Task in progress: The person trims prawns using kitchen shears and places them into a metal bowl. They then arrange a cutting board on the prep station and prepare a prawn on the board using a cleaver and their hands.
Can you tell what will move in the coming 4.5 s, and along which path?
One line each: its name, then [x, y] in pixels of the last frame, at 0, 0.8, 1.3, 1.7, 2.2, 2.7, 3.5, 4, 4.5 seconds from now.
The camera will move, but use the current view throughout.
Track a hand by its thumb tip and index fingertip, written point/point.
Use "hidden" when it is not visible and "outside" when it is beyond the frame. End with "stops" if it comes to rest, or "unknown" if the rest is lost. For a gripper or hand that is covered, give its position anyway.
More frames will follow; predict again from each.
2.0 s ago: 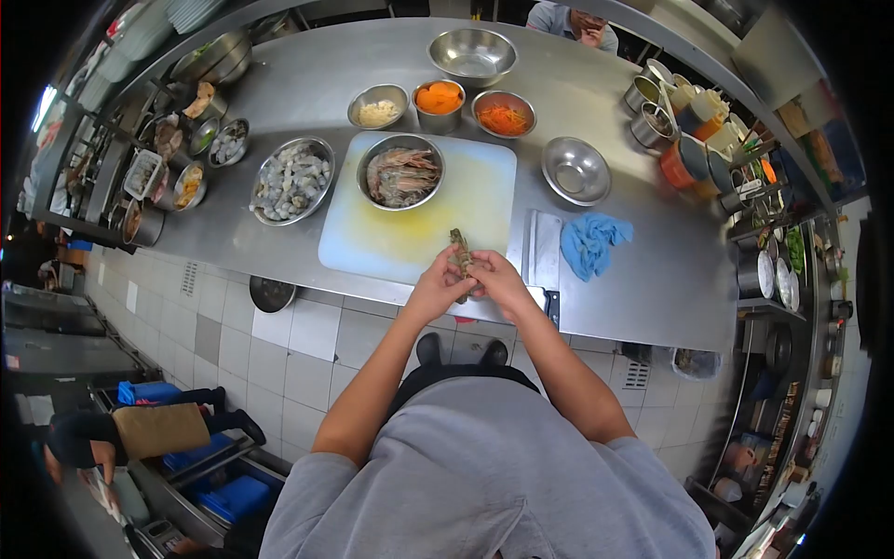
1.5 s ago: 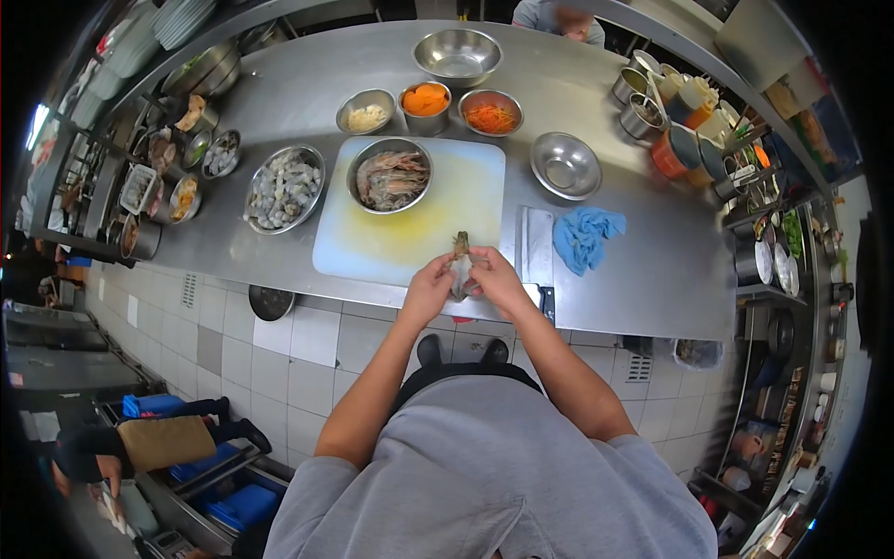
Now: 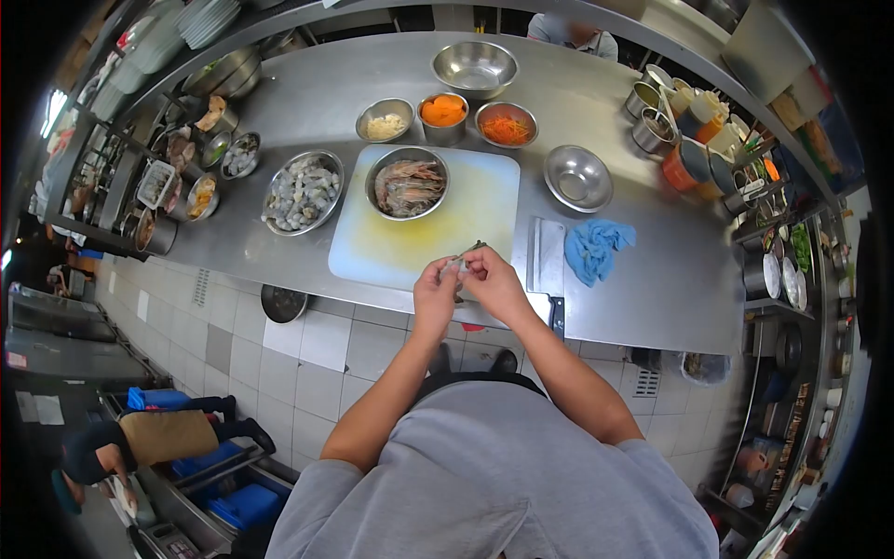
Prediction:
steel cleaver with black handle: [549, 268] [549, 268] [549, 268] [549, 268] [562, 272] [527, 307] [518, 293] [556, 274] [544, 269]
right hand: [461, 275]/[468, 260] [466, 263]/[468, 254] [480, 264]/[481, 261] [539, 283]/[551, 258] [561, 325]/[560, 295] [557, 352]/[552, 319] [539, 347]/[541, 313] [562, 319]/[570, 293] [520, 269]/[520, 251]

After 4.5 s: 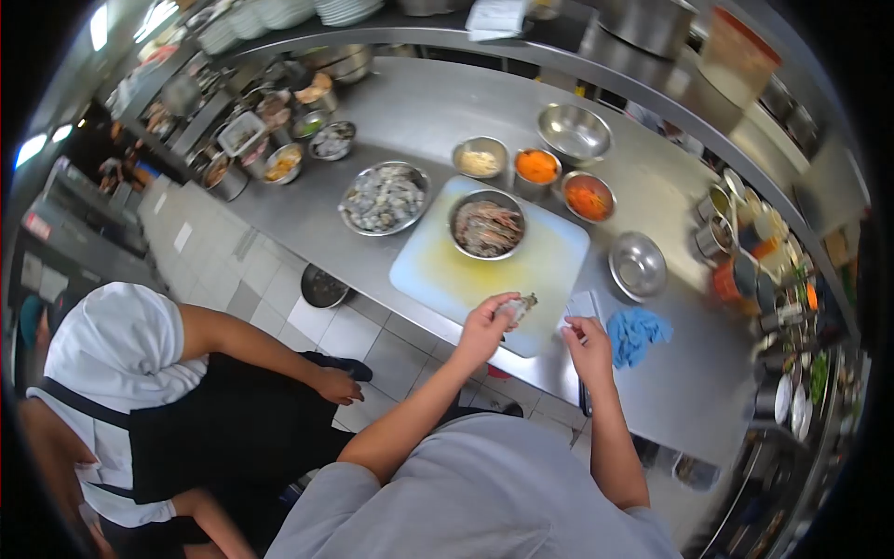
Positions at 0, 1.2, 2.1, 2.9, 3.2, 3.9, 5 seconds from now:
raw grey prawn: [514, 309] [476, 320] [510, 304] [588, 299] [625, 265] [634, 273] hidden
left hand: [510, 308]/[516, 297] [471, 328]/[466, 312] [504, 305]/[512, 287] [596, 309]/[594, 280] [627, 279]/[633, 252] [629, 274]/[649, 266] [563, 265]/[563, 255]
right hand: [566, 335]/[571, 320] [481, 314]/[486, 311] [615, 330]/[615, 334] [647, 347]/[645, 348] [661, 354]/[660, 355] [673, 387]/[671, 388] [735, 453]/[729, 454]

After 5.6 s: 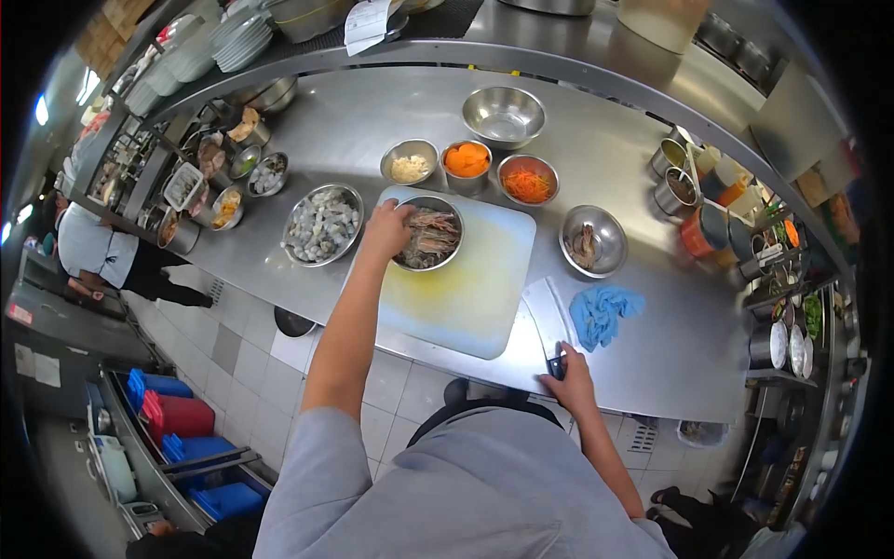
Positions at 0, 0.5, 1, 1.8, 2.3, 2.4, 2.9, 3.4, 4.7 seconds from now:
steel cleaver with black handle: [549, 326] [549, 323] [560, 338] [516, 325] [515, 324] [513, 323] [505, 323] stops
left hand: [405, 229]/[408, 208] [393, 209]/[385, 195] [465, 289]/[471, 264] [478, 302]/[475, 279] [476, 300]/[475, 279] [476, 300]/[475, 279] [470, 300]/[473, 287] [470, 299]/[473, 286] [467, 309]/[466, 296]
right hand: [544, 376]/[560, 346] [546, 373]/[567, 340] [563, 379]/[564, 373] [533, 360]/[542, 319] [530, 358]/[539, 317] [529, 357]/[537, 317] [518, 355]/[529, 317] [513, 368]/[523, 329] [522, 360]/[528, 322]

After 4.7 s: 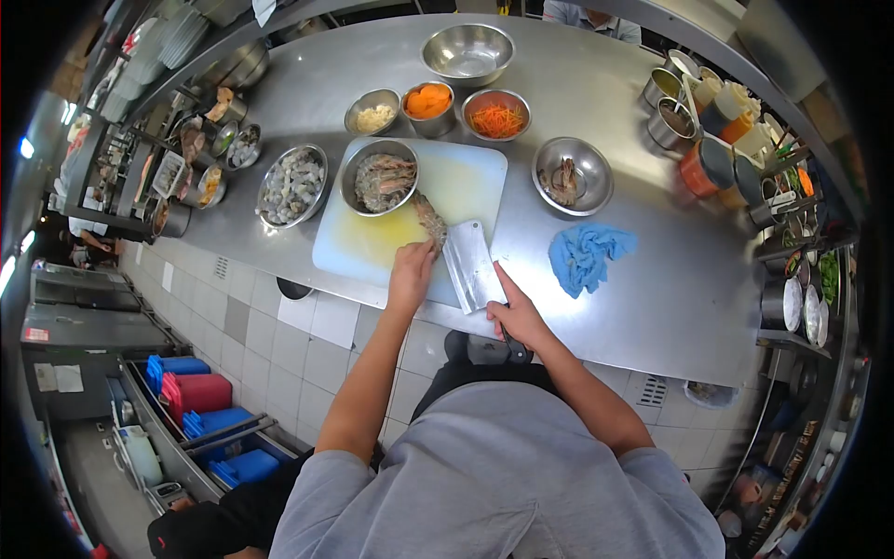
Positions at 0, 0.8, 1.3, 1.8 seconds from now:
steel cleaver with black handle: [475, 275] [472, 283] [468, 284] [467, 295]
right hand: [490, 308]/[497, 266] [486, 319]/[491, 274] [483, 320]/[489, 276] [485, 333]/[490, 288]

